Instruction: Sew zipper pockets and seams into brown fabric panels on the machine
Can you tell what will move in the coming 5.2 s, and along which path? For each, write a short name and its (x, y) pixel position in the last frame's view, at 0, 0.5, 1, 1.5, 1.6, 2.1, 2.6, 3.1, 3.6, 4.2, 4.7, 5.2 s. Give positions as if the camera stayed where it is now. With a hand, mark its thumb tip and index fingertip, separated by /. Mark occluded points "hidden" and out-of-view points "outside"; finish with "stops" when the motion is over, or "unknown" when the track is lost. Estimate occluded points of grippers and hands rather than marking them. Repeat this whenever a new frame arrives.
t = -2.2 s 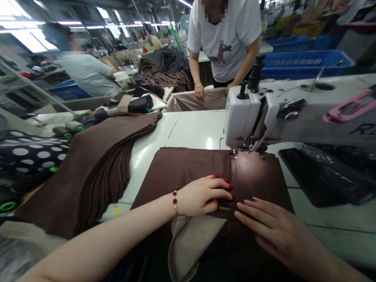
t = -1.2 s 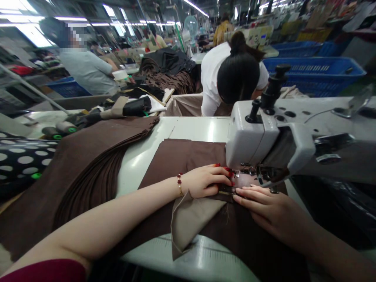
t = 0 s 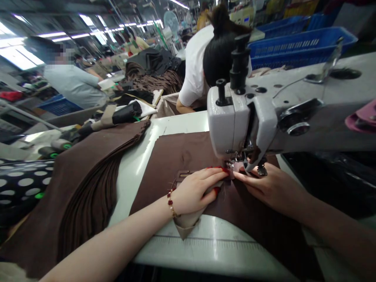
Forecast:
brown fabric panel with zipper pocket: (216, 180) (218, 181) (214, 181) (208, 180) (209, 180) (210, 179) stops
pink thread snips: (363, 119) (363, 119) (372, 105) (273, 216) (264, 194) (246, 179) (245, 180) (242, 179) (241, 178) (245, 179) stops
left hand: (215, 191)/(231, 177) (217, 191)/(232, 179) (217, 191)/(233, 182) (218, 193)/(231, 184) (218, 193)/(231, 184) (218, 193)/(230, 184) (218, 193)/(230, 184) (218, 193)/(230, 184) (218, 192)/(230, 184) (218, 192)/(230, 184) (215, 192)/(228, 178) (216, 191)/(231, 186)
right hand: (248, 184)/(233, 174) (256, 182)/(246, 181) outside/(347, 124) (280, 232)/(270, 235) (264, 209)/(264, 212) (246, 185)/(255, 190) (243, 183)/(251, 195) (239, 180)/(249, 193) (239, 178)/(247, 193) (244, 182)/(253, 194) (245, 182)/(253, 189) (248, 186)/(256, 191)

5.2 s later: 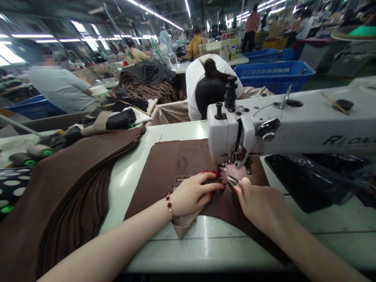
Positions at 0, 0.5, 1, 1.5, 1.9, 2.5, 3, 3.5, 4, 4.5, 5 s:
pink thread snips: (236, 183) (234, 182) (232, 182) (229, 183) (227, 189) (257, 191) (234, 185) (232, 184) (229, 184) (263, 219) (373, 133)
left hand: (211, 193)/(225, 187) (210, 192)/(224, 185) (209, 192)/(223, 182) (210, 192)/(223, 180) (210, 192)/(226, 183) (218, 190)/(226, 182) (219, 183)/(223, 178) (216, 181)/(222, 177) (216, 182)/(223, 179) (213, 195)/(226, 183) (215, 196)/(226, 183)
right hand: (239, 187)/(246, 191) (239, 186)/(245, 189) (236, 185)/(242, 189) (233, 186)/(237, 193) (230, 195)/(233, 202) (264, 199)/(269, 211) (238, 189)/(244, 193) (236, 187)/(242, 192) (232, 188)/(237, 192) (265, 224)/(273, 230) outside/(337, 165)

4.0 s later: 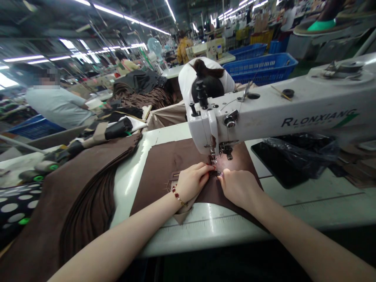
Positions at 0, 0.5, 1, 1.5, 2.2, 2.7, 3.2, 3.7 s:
brown fabric panel with zipper pocket: (199, 172) (199, 172) (198, 174) (200, 174) (200, 171) (200, 170) (200, 167) (200, 164)
pink thread snips: (219, 174) (243, 196) (306, 113) hidden hidden hidden hidden hidden
left hand: (208, 174)/(214, 170) (206, 185)/(216, 173) (207, 185)/(216, 173) (206, 186)/(215, 176) (206, 184)/(215, 174) (206, 183)/(215, 173) (205, 177)/(214, 168) (205, 174)/(213, 165)
right hand: (221, 176)/(227, 180) (243, 198)/(252, 204) (335, 131)/(289, 142) (230, 178)/(217, 176) (229, 176)/(216, 175) (228, 174)/(216, 174) (228, 171)/(217, 167) (229, 169)/(217, 165)

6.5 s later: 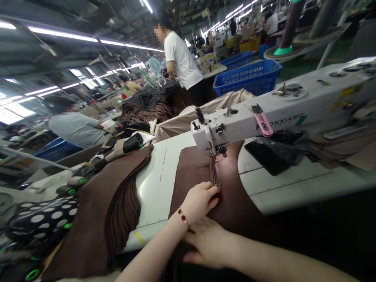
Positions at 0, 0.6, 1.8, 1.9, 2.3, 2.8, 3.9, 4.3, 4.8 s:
left hand: (218, 200)/(219, 195) (195, 210)/(199, 198) (203, 205)/(204, 201) (202, 205)/(203, 202) (216, 206)/(211, 199) (198, 209)/(209, 200) (158, 226)/(163, 225) (171, 231)/(181, 217) (204, 215)/(210, 205)
right hand: (190, 279)/(189, 261) (227, 209)/(216, 199) (230, 204)/(219, 202) (230, 205)/(219, 202) (225, 203)/(220, 199) (232, 205)/(220, 202) (234, 206)/(221, 204) (235, 206)/(221, 204) (238, 213)/(225, 206)

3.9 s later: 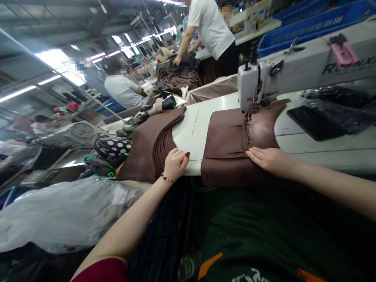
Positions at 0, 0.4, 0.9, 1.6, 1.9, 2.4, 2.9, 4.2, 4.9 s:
brown fabric panel with zipper pocket: (242, 149) (243, 148) (244, 147) (246, 144) (246, 142) (247, 142) (246, 142) stops
left hand: (192, 157)/(194, 160) (200, 166)/(208, 159) (231, 157)/(237, 152) (246, 152)/(248, 149) (241, 149)/(243, 148) (246, 150)/(244, 147) (242, 147)/(240, 146) (242, 148)/(242, 146) (237, 142)/(235, 142)
right hand: (260, 158)/(247, 155) (261, 158)/(247, 155) (264, 163)/(251, 156) (258, 144)/(249, 145) (254, 142)/(248, 143) (254, 141)/(249, 142) (250, 138)/(246, 139) (256, 126)/(247, 127) (248, 128)/(249, 129)

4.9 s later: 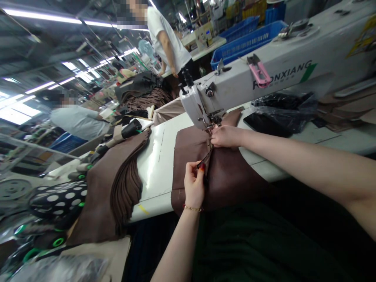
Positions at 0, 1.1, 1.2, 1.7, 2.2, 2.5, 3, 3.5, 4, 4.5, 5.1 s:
left hand: (202, 166)/(201, 166) (206, 166)/(205, 166) (208, 167)/(207, 167) (206, 166)/(204, 167) (211, 169)/(211, 169) (210, 169)/(210, 169) (209, 167)/(207, 169) (208, 166)/(206, 169) (209, 167)/(207, 169) stops
right hand: (213, 144)/(215, 144) (217, 151)/(217, 149) (217, 150)/(218, 151) (213, 153)/(215, 152) unknown

